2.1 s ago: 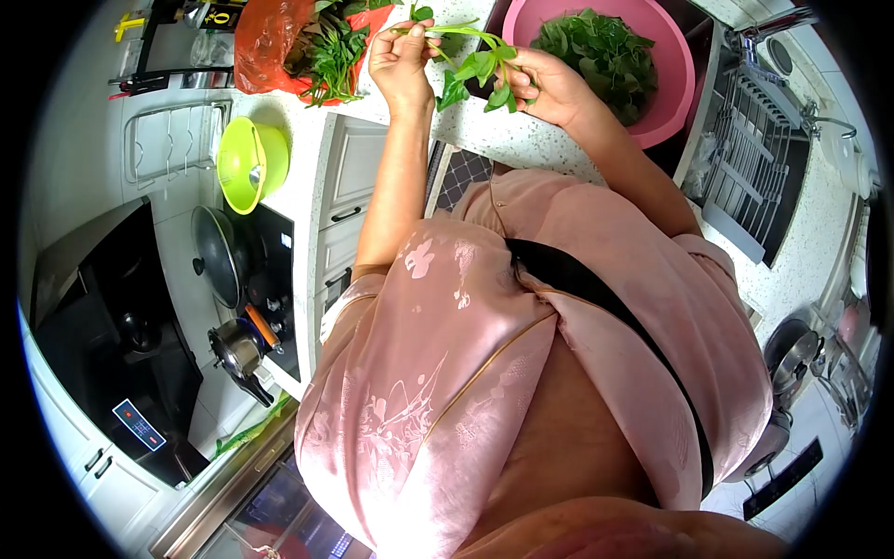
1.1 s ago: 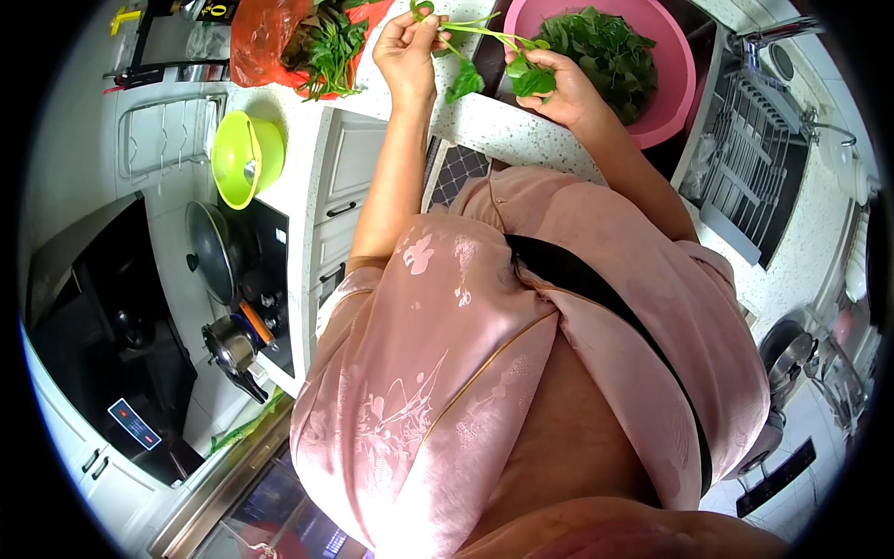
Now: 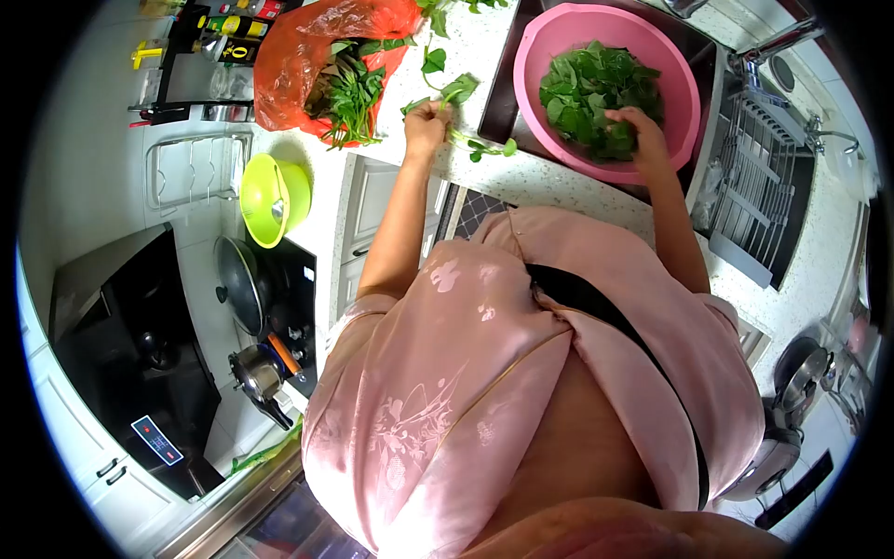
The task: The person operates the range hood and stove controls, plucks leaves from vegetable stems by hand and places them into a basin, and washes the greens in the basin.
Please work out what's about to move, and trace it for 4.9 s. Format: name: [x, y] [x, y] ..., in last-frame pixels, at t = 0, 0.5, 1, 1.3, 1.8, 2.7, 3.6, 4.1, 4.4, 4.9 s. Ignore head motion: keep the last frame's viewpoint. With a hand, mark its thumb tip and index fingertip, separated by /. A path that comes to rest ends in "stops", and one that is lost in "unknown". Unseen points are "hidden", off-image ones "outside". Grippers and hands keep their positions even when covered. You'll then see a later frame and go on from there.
red plastic bag: [296, 63] [296, 63] [296, 63] [296, 63] [296, 63] [296, 63] [308, 69] [313, 55] [299, 60] [295, 55]
large bunch of leafy greens: [349, 95] [349, 95] [349, 95] [349, 95] [349, 95] [349, 95] [349, 95] [322, 95] [322, 76] [340, 86]
thin leafy stem: [458, 133] [430, 129] [454, 79] [445, 11] outside hidden hidden hidden hidden hidden
handful of plucked leaves: [619, 134] [621, 131] [620, 135] [625, 134] [628, 104] hidden hidden hidden hidden hidden
left hand: [451, 108]/[451, 110] [419, 107]/[394, 109] [441, 54]/[429, 61] outside outside outside [296, 100]/[283, 95] [276, 110]/[264, 103] [239, 96]/[231, 89] [244, 98]/[252, 94]
right hand: [625, 110]/[618, 115] [622, 108]/[611, 110] [624, 110]/[612, 114] [630, 110]/[618, 112] [634, 79]/[635, 76] [616, 100]/[618, 95] [429, 141]/[420, 129] [351, 122]/[343, 115] [374, 79]/[364, 73] [318, 71]/[310, 66]

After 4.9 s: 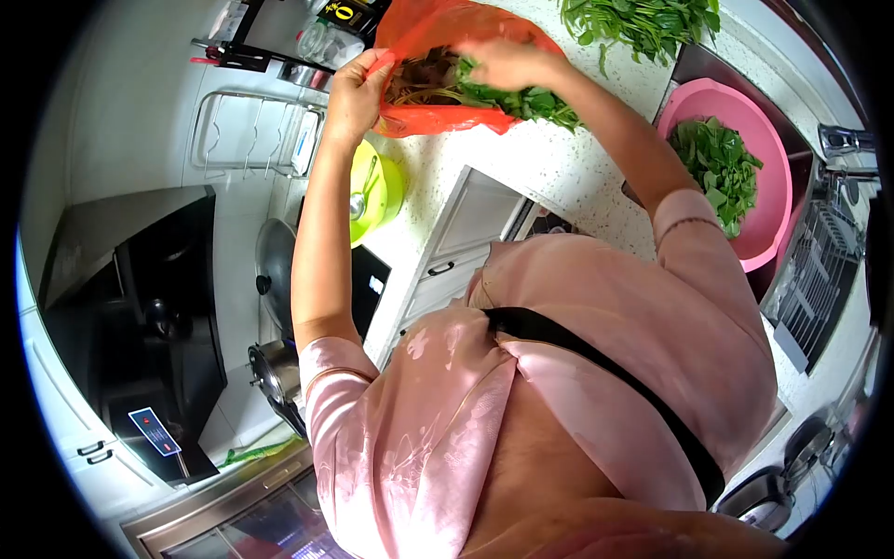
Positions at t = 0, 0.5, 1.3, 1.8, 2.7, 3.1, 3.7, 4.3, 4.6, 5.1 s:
red plastic bag: [440, 35] [436, 34] [427, 71] [411, 47] [433, 65] [445, 76] [462, 61] [434, 80] [431, 68] [448, 73]
large bunch of leafy greens: [503, 92] [506, 84] [530, 84] [514, 80] [534, 104] [545, 126] [560, 96] [523, 85] [516, 73] [534, 83]
left hand: [391, 62]/[399, 61] [387, 56]/[392, 54] [384, 50]/[387, 46] [383, 56]/[386, 50] [535, 160]/[521, 106] [539, 115]/[529, 99] [529, 134]/[508, 121] [416, 13]/[417, 14] [415, 10]/[413, 14] [434, 21]/[425, 31]
right hand: [477, 64]/[464, 54] [479, 86]/[478, 85] [455, 58]/[443, 45] [403, 34]/[392, 24] [450, 28]/[439, 16] [502, 86]/[493, 73] [610, 69]/[593, 38] [619, 116]/[587, 97] [564, 94]/[547, 57] [529, 127]/[505, 111]

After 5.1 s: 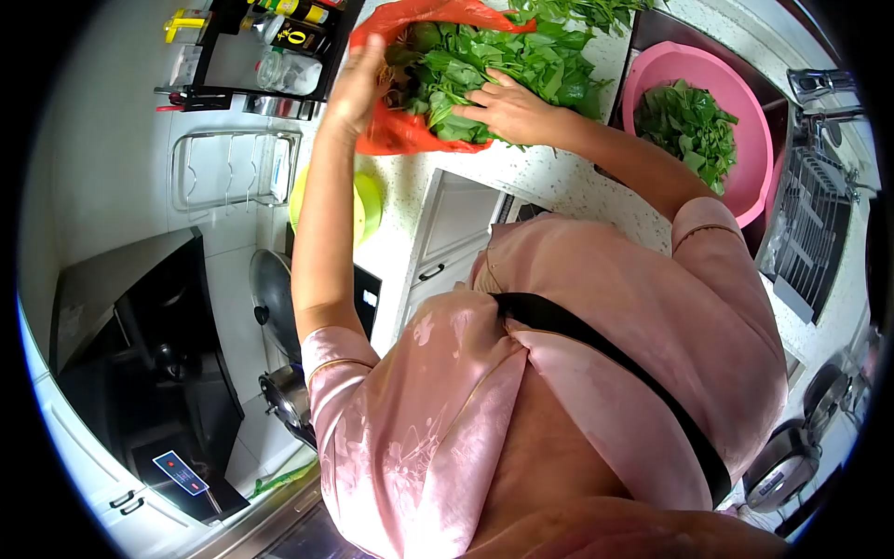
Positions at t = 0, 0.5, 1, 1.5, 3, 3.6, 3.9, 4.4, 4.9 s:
red plastic bag: [398, 84] [393, 64] [395, 68] [390, 73] stops
large bunch of leafy greens: [489, 77] [504, 81] [508, 85] [528, 84] [504, 82] stops
broad-leaved stem: hidden hidden hidden hidden [665, 162] [611, 162] [616, 169] [616, 161] [618, 168]
left hand: [375, 37]/[372, 46] [455, 103]/[435, 73] [445, 94]/[423, 69] [496, 142]/[478, 105] [633, 151]/[640, 158] [571, 116]/[581, 125] [572, 107]/[582, 117] [564, 104]/[581, 109] [588, 106]/[602, 110]
right hand: [489, 122]/[462, 111] [543, 72]/[543, 45] [567, 88]/[547, 77] [606, 130]/[609, 104] [690, 159]/[689, 167] [648, 121]/[641, 115] [604, 147]/[597, 151] [671, 101]/[662, 93] [614, 152]/[604, 156]

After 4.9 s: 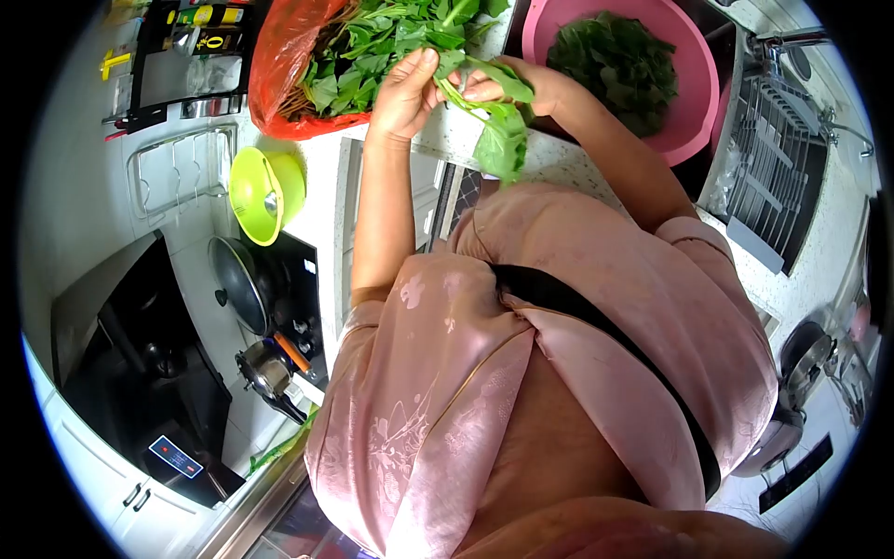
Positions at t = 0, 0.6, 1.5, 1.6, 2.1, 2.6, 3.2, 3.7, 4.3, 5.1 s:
broad-leaved stem: [478, 109] [528, 41] hidden hidden hidden hidden hidden hidden hidden hidden
left hand: [430, 53]/[450, 52] outside [373, 20]/[402, 20] [342, 122]/[368, 120] [345, 335]/[344, 327] [311, 352]/[311, 353] [308, 341]/[304, 349] [308, 341]/[305, 351] [343, 326]/[336, 330] [305, 62]/[300, 63]
right hand: [468, 93]/[467, 98] [625, 25]/[616, 28] [649, 34]/[649, 34] [615, 43]/[628, 31] [432, 135]/[422, 124] [377, 229]/[372, 217] [363, 255]/[361, 244] [374, 246]/[372, 237] [427, 205]/[423, 196] [579, 110]/[574, 103]

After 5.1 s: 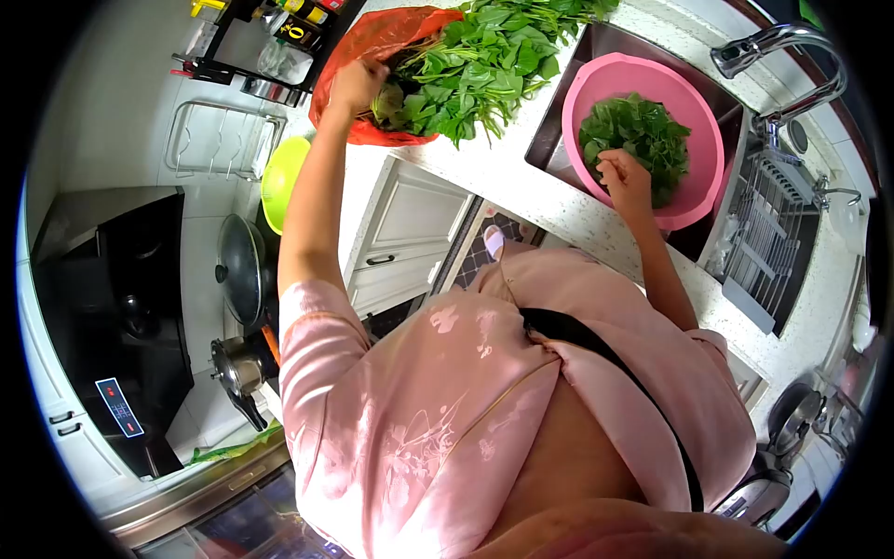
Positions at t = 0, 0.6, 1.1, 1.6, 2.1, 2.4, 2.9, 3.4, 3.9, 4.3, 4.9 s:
red plastic bag: [370, 59] [364, 63] [351, 58] stops
large bunch of leafy greens: [468, 77] [420, 81] [447, 76] stops
small bunch of leafy stems: hidden hidden hidden hidden hidden hidden hidden [438, 28] [452, 87] [380, 38] [514, 91]
left hand: [385, 70]/[379, 71] [352, 77]/[351, 76] [414, 39]/[411, 37] [433, 60]/[431, 57] [431, 66]/[431, 59] [438, 81]/[444, 83] [425, 63]/[418, 59] [427, 8]/[428, 9] [435, 73]/[447, 85] [359, 53]/[371, 49] [449, 91]/[452, 93]
right hand: [605, 163]/[601, 157] [474, 65]/[468, 54] [497, 99]/[482, 86] [505, 110]/[489, 93] [511, 95]/[502, 78] [474, 90]/[467, 64] [486, 108]/[480, 88] [468, 66]/[480, 36] [466, 101]/[464, 90] [497, 96]/[498, 74] [627, 71]/[617, 68]

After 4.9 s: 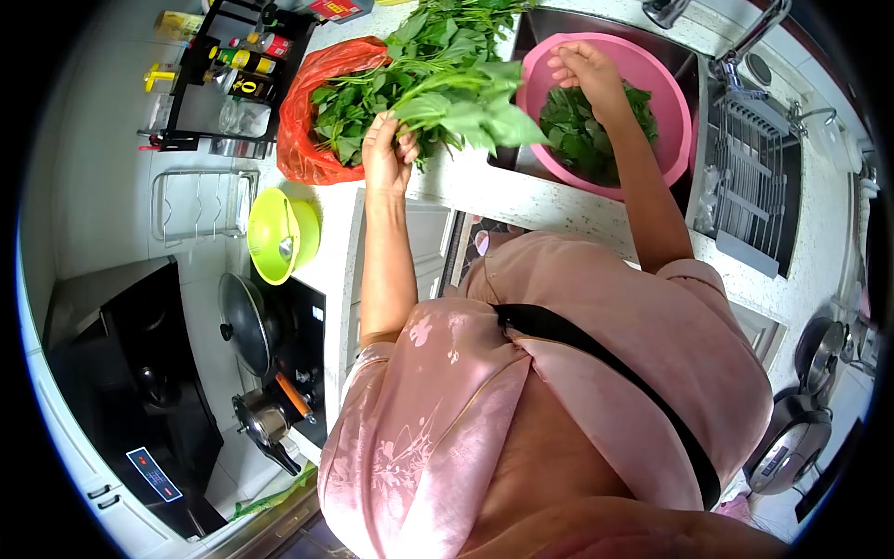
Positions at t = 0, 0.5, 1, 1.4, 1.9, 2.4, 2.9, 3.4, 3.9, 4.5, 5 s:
small bunch of leafy stems: [454, 101] [503, 94] [466, 84] [517, 100] [521, 91] [523, 93] [514, 90] [533, 109] [530, 116] [528, 100] [527, 112]
left hand: [391, 116]/[394, 118] [476, 108]/[473, 84] [456, 93]/[465, 102] [487, 112]/[491, 116] [484, 115]/[480, 121] [491, 113]/[483, 121] [474, 109]/[480, 121] [492, 116]/[484, 120] [497, 123]/[485, 124] [485, 109]/[481, 117] [488, 117]/[480, 120]
right hand: [562, 51]/[552, 50] [527, 101]/[521, 99] [551, 58]/[528, 69] [551, 83]/[531, 68] [598, 42]/[582, 43] [564, 93]/[566, 91] [557, 109]/[557, 107] [593, 73]/[591, 74] [566, 106]/[565, 102] [589, 63]/[579, 70] [561, 111]/[562, 119]

